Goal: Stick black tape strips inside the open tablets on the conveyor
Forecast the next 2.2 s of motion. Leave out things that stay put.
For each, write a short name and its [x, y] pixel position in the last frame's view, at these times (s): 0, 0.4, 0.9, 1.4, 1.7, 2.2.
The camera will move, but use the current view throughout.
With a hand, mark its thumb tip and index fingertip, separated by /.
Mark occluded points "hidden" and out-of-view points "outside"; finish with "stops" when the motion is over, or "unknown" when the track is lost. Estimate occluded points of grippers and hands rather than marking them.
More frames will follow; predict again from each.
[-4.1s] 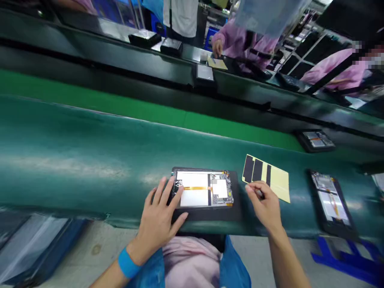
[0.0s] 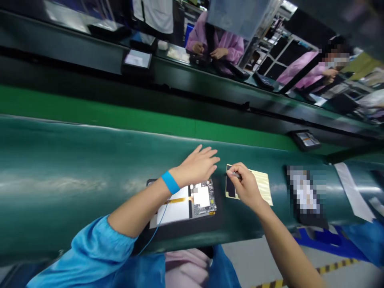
metal tweezers: [235, 174] [168, 210] [162, 202] [163, 200] [172, 200] [214, 210]
left hand: [215, 167]/[219, 161] [147, 180]/[157, 170] [134, 228]/[148, 216] [149, 230]/[158, 207] [151, 226]/[157, 201] [167, 244]/[175, 211]
right hand: [229, 172]/[229, 176] [169, 209]/[163, 211] [165, 202]/[159, 204] [164, 199]/[160, 200] [172, 197]/[169, 194] [211, 203]/[208, 201]

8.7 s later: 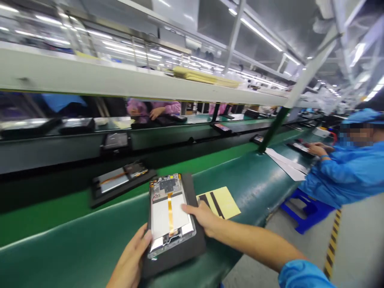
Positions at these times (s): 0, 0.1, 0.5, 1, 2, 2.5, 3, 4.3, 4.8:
open tablet on black foam pad: [171, 216] [155, 228] [138, 276] [141, 260] stops
metal tweezers: hidden hidden [188, 235] [186, 223] [133, 275] [124, 283] [125, 280] [133, 287] [134, 285]
left hand: [152, 229]/[156, 219] [140, 244]/[143, 232] [111, 276]/[128, 254] outside [106, 285]/[111, 284] unknown
right hand: [183, 206]/[182, 204] [168, 223]/[168, 223] [178, 249]/[181, 250] [178, 226]/[181, 226] [125, 272]/[128, 269] [113, 283]/[114, 272] [113, 280]/[120, 272] [124, 272]/[126, 278] [122, 273]/[124, 280]

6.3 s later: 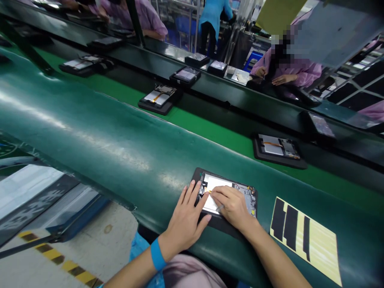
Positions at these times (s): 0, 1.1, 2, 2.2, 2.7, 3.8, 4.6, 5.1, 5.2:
metal tweezers: [220, 208] hidden [291, 204] [315, 223] [292, 212] stops
left hand: [207, 213]/[210, 192] [208, 213]/[209, 192] [204, 212]/[208, 192] [205, 211]/[210, 191] [206, 211]/[211, 191] [283, 258]/[283, 232] [275, 251]/[278, 228] stops
right hand: [216, 195]/[210, 197] [207, 187]/[208, 191] [281, 201]/[280, 202] [303, 215]/[300, 220] [286, 209]/[284, 210] [286, 209]/[285, 213] [285, 210]/[283, 211] [287, 210]/[287, 214] [288, 210]/[288, 214]

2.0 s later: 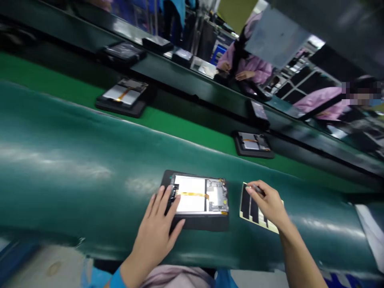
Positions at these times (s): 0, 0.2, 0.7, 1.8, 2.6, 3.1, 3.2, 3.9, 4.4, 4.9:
yellow sheet of black tape strips: [261, 210] [261, 210] [261, 210] [261, 210] [261, 210] [264, 209] [263, 209] [266, 214] stops
metal tweezers: [256, 189] [273, 200] [257, 194] [257, 197] [255, 194] [257, 194] [257, 194] [276, 195] [216, 193] [184, 189]
left hand: [179, 217]/[181, 195] [180, 216]/[183, 194] [180, 216]/[184, 194] [252, 236]/[251, 213] [246, 232]/[247, 210] [247, 233]/[248, 210] [247, 233]/[248, 210] [247, 232]/[248, 209] [229, 269]/[226, 251] [171, 226]/[174, 212]
right hand: [248, 188]/[247, 189] [264, 196]/[263, 199] [252, 192]/[251, 194] [252, 193]/[252, 196] [252, 193]/[250, 195] [253, 193]/[253, 197] [254, 193]/[254, 197] [269, 190]/[270, 196] [210, 191]/[210, 197] [180, 191]/[181, 194]

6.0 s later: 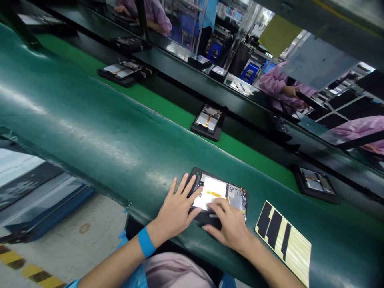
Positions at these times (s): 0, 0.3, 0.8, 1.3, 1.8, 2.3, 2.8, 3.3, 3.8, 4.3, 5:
open tablet on black foam pad: [218, 197] [227, 184] [261, 156] [273, 155] [285, 158] [293, 162] [286, 164] stops
open tablet on black foam pad: [209, 119] [209, 119] [209, 119] [230, 124] [227, 117] [216, 123] [216, 160] [217, 208] [213, 205] [210, 205] [211, 201]
metal tweezers: [213, 214] [228, 198] [246, 178] [260, 163] [261, 164] [263, 165] [266, 167] [267, 171] [267, 170] [221, 187] [203, 194]
left hand: [198, 205]/[202, 186] [186, 197]/[190, 177] [195, 184]/[200, 168] [215, 136]/[216, 138] [211, 122]/[214, 125] [204, 124]/[202, 119] unknown
right hand: [204, 225]/[205, 206] [218, 205]/[217, 192] [251, 163]/[253, 159] [259, 163]/[262, 158] [261, 163]/[260, 159] [263, 164]/[260, 159] [266, 164]/[261, 162] [262, 166]/[259, 165] [260, 166]/[259, 166] [216, 183]/[213, 184] [201, 194]/[198, 192]

